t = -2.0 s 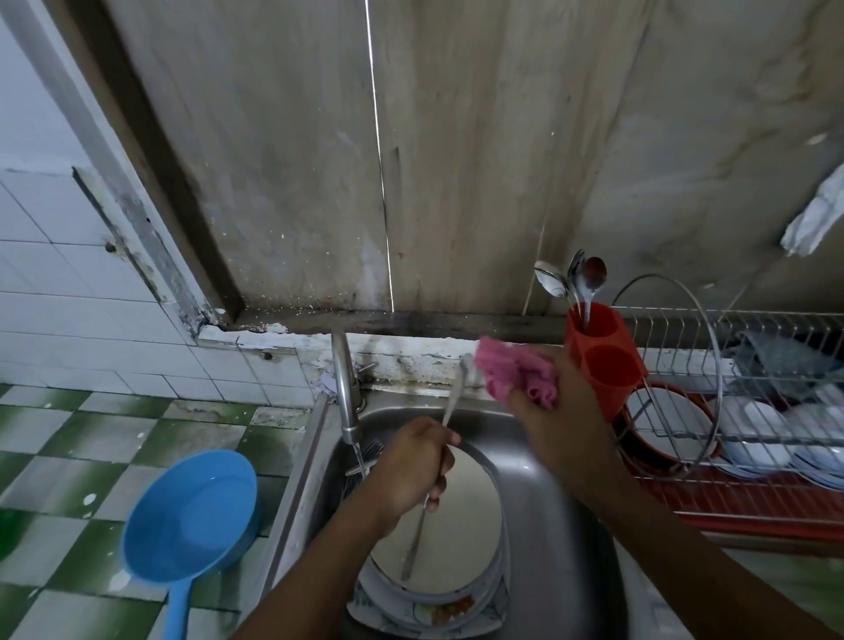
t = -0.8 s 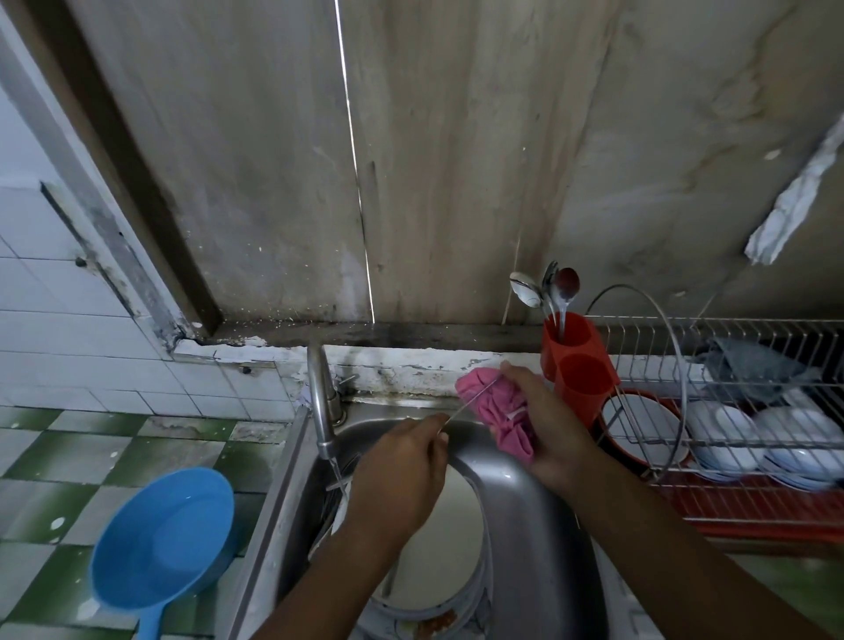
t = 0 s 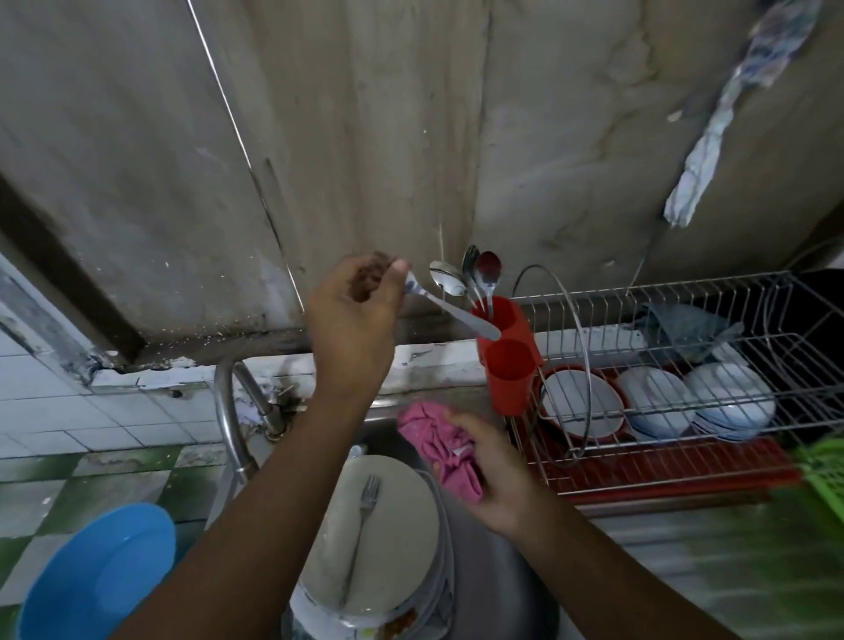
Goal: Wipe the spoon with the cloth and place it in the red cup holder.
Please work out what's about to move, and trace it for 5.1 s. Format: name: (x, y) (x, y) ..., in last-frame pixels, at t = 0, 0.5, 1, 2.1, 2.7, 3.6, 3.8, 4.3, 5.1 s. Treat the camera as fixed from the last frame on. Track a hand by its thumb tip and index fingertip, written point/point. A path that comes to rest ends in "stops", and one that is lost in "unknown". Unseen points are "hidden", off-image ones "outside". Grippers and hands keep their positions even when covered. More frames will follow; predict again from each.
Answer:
pink cloth: (440, 446) (446, 453) (433, 458) (421, 443) (417, 431) (384, 457) (375, 467) (388, 431) (475, 443)
metal fork: (435, 300) (486, 331) stops
metal fork: (359, 534) (359, 534) (360, 518) (402, 482) (402, 474) (375, 486) (377, 455) (372, 469) (423, 443)
left hand: (398, 265)/(398, 269) (459, 298)/(446, 284) (367, 538)/(353, 531) (394, 481)/(403, 497) (389, 479)/(392, 503) (373, 481)/(387, 508) (371, 479)/(388, 506) (361, 478)/(387, 489) (387, 451)/(393, 436)
right hand: (437, 417)/(430, 419) (440, 426)/(433, 426) (421, 442)/(411, 441) (432, 475)/(408, 417) (420, 470)/(414, 415) (412, 487)/(369, 449) (402, 495)/(361, 457) (410, 459)/(379, 414) (451, 421)/(451, 421)

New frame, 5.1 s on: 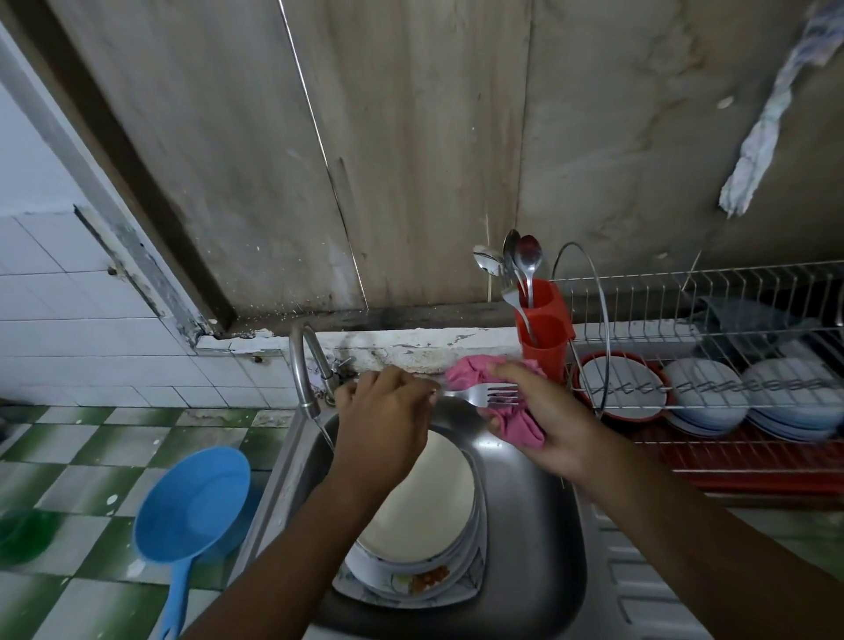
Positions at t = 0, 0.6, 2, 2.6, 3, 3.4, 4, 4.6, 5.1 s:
pink cloth: (501, 396) (497, 395) (480, 379) (485, 409) (460, 391) (434, 409) (477, 404) (491, 416) (463, 383)
metal fork: (455, 395) (444, 374) (435, 426) (447, 426) (445, 422) (434, 417) (431, 412) (459, 423) (453, 404)
left hand: (423, 399)/(430, 389) (431, 374)/(438, 387) (421, 448)/(435, 459) (437, 441)/(454, 450) (431, 432)/(448, 448) (427, 426)/(432, 447) (409, 438)/(420, 412) (443, 401)/(464, 407) (446, 409)/(453, 422)
right hand: (481, 374)/(481, 376) (473, 408)/(471, 391) (467, 380)/(472, 373) (471, 384)/(467, 387) (460, 415)/(447, 364) (441, 439)/(422, 389) (467, 366)/(450, 389) (473, 424)/(463, 411) (451, 402)/(453, 367)

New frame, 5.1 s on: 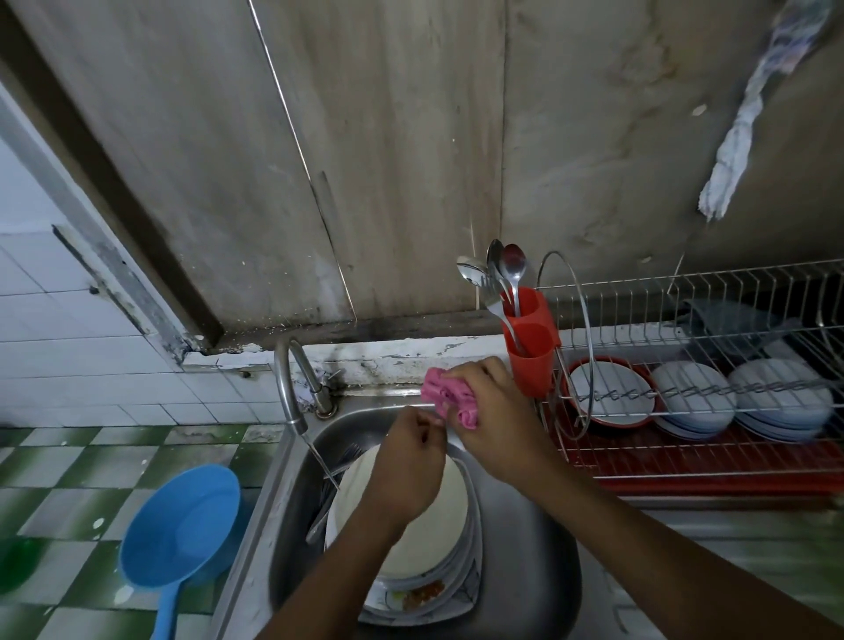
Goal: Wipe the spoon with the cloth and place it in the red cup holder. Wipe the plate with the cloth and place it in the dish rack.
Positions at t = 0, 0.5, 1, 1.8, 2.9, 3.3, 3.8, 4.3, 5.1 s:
pink cloth: (450, 395) (437, 384) (413, 396) (470, 404) (480, 440) (464, 463) (480, 467) (488, 474) (498, 459)
metal fork: (442, 416) (426, 418) (403, 421) (434, 358) (539, 302) stops
cream plate: (404, 512) (404, 512) (404, 512) (404, 512) (404, 512) (404, 512) (394, 506) (370, 511) (409, 447)
left hand: (434, 421)/(441, 435) (416, 433)/(424, 453) (394, 421)/(411, 445) (423, 374)/(443, 379) (417, 411)/(423, 422) (373, 520)/(326, 517) (356, 538)/(333, 541) (335, 514)/(321, 516) (382, 444)/(370, 388)
right hand: (439, 414)/(439, 379) (428, 434)/(434, 371) (406, 408)/(402, 367) (457, 396)/(443, 390) (469, 433)/(460, 430) (454, 451)/(446, 449) (469, 454)/(463, 454) (476, 462)/(468, 462) (492, 446)/(480, 437)

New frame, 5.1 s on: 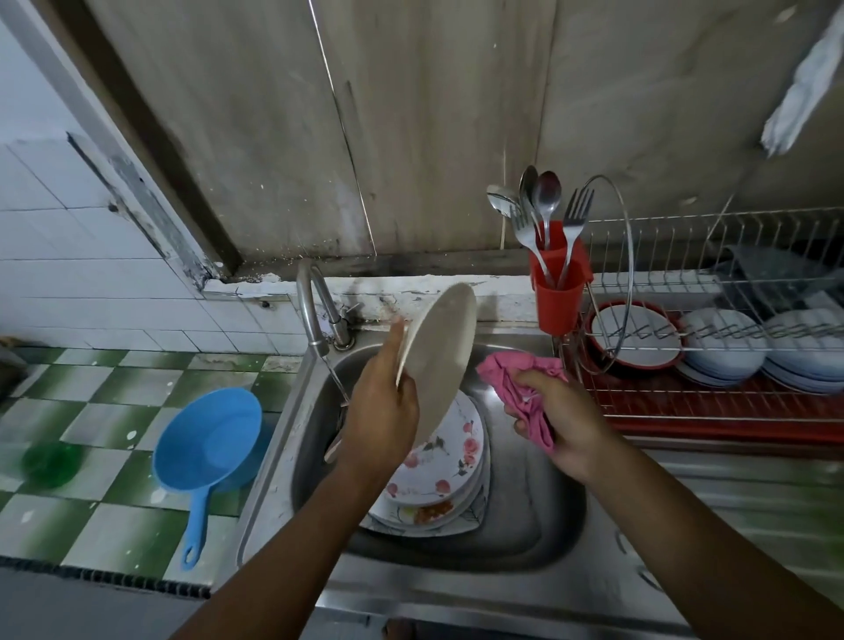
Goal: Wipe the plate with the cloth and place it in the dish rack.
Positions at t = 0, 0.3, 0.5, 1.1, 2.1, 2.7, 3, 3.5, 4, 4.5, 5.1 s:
pink cloth: (518, 389) (515, 400) (510, 397) (476, 337) (461, 373) (458, 358) (458, 342) (433, 286) (443, 289) (453, 301) (433, 361)
cream plate: (434, 366) (438, 396) (437, 390) (444, 384) (430, 340) (411, 304) (409, 299) (439, 342) (445, 352) (436, 341) (405, 294)
left hand: (404, 368)/(394, 313) (412, 387)/(410, 344) (411, 380)/(411, 342) (419, 351)/(425, 320) (388, 310)/(401, 293) (360, 294)/(369, 272) (355, 282)/(361, 261) (396, 293)/(410, 272) (407, 295)/(425, 276) (404, 301)/(416, 281) (352, 278)/(357, 265)
right hand: (513, 376)/(501, 367) (510, 388)/(501, 384) (506, 384)/(496, 380) (478, 323)/(479, 324) (456, 386)/(455, 357) (450, 379)/(452, 341) (455, 367)/(458, 326) (418, 279)/(438, 259) (434, 274)/(427, 277) (441, 289)/(441, 297) (419, 365)/(423, 343)

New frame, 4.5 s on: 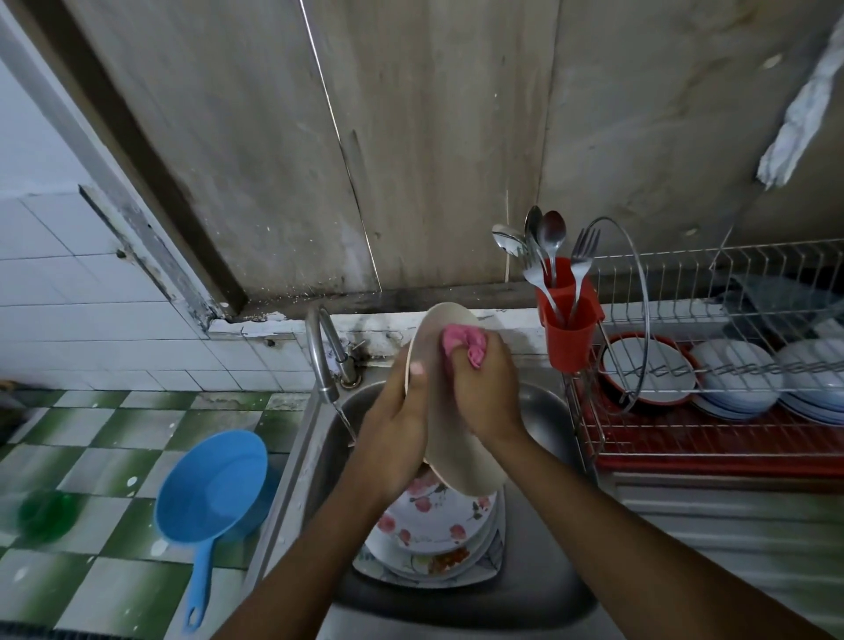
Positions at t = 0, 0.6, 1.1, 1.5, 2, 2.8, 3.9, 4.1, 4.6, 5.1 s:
pink cloth: (464, 344) (447, 408) (477, 344) (418, 328) (448, 332) (531, 352) (502, 347) (482, 361) (428, 293) (441, 378)
cream plate: (456, 399) (420, 348) (455, 396) (438, 407) (454, 386) (418, 305) (414, 330) (397, 323) (447, 410) (400, 357)
left hand: (419, 353)/(429, 330) (364, 328)/(368, 313) (409, 346)/(414, 321) (395, 325)/(426, 328) (402, 342)/(416, 332) (326, 305)/(340, 312) (356, 287)/(380, 315) (345, 285)/(370, 319) (399, 319)/(437, 374) (357, 304)/(369, 336)
right hand: (451, 333)/(451, 339) (433, 414)/(435, 389) (471, 332)/(477, 328) (409, 324)/(399, 317) (440, 324)/(440, 319) (494, 322)/(494, 307) (495, 331)/(489, 342) (476, 345)/(470, 353) (415, 292)/(422, 309) (421, 392)/(429, 360)

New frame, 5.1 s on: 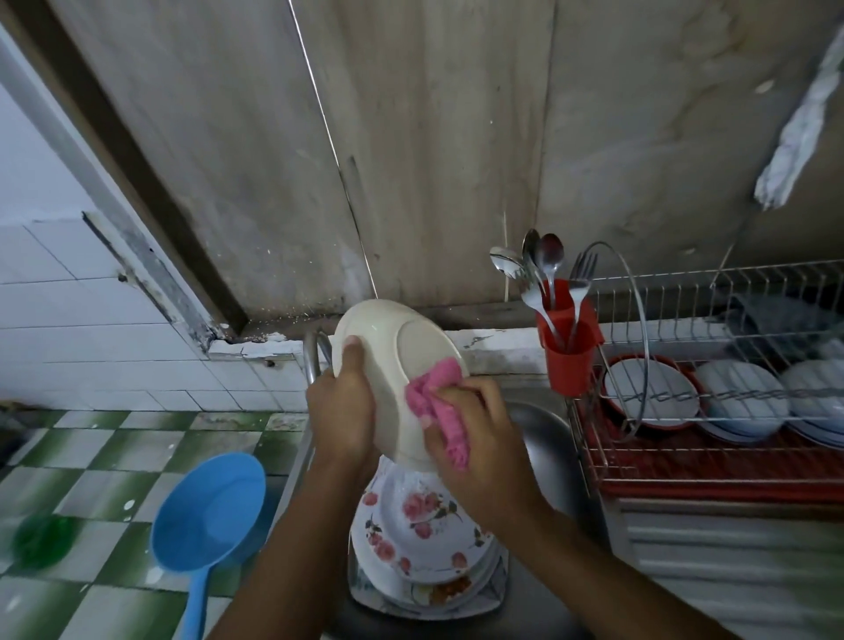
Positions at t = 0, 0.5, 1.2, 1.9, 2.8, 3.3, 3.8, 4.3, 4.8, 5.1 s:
pink cloth: (439, 405) (460, 335) (482, 371) (383, 392) (447, 163) (792, 153) (739, 266) (763, 278) (536, 210) (435, 353)
cream plate: (398, 383) (420, 405) (384, 366) (386, 357) (398, 213) (633, 182) (684, 278) (666, 307) (654, 298) (654, 298)
left hand: (355, 331)/(367, 361) (370, 340)/(384, 367) (314, 331)/(343, 355) (315, 323)/(362, 338) (289, 118)/(351, 143) (586, 52)/(609, 85) (690, 167)/(706, 222) (686, 223)/(642, 217) (589, 249)/(561, 205) (448, 371)/(425, 342)
right hand: (419, 420)/(427, 386) (451, 332)/(456, 333) (479, 360)/(470, 374) (373, 426)/(369, 376) (413, 155)/(424, 143) (807, 87)/(777, 92) (737, 231)/(719, 238) (761, 236)/(740, 258) (543, 179)/(493, 208) (429, 324)/(395, 341)

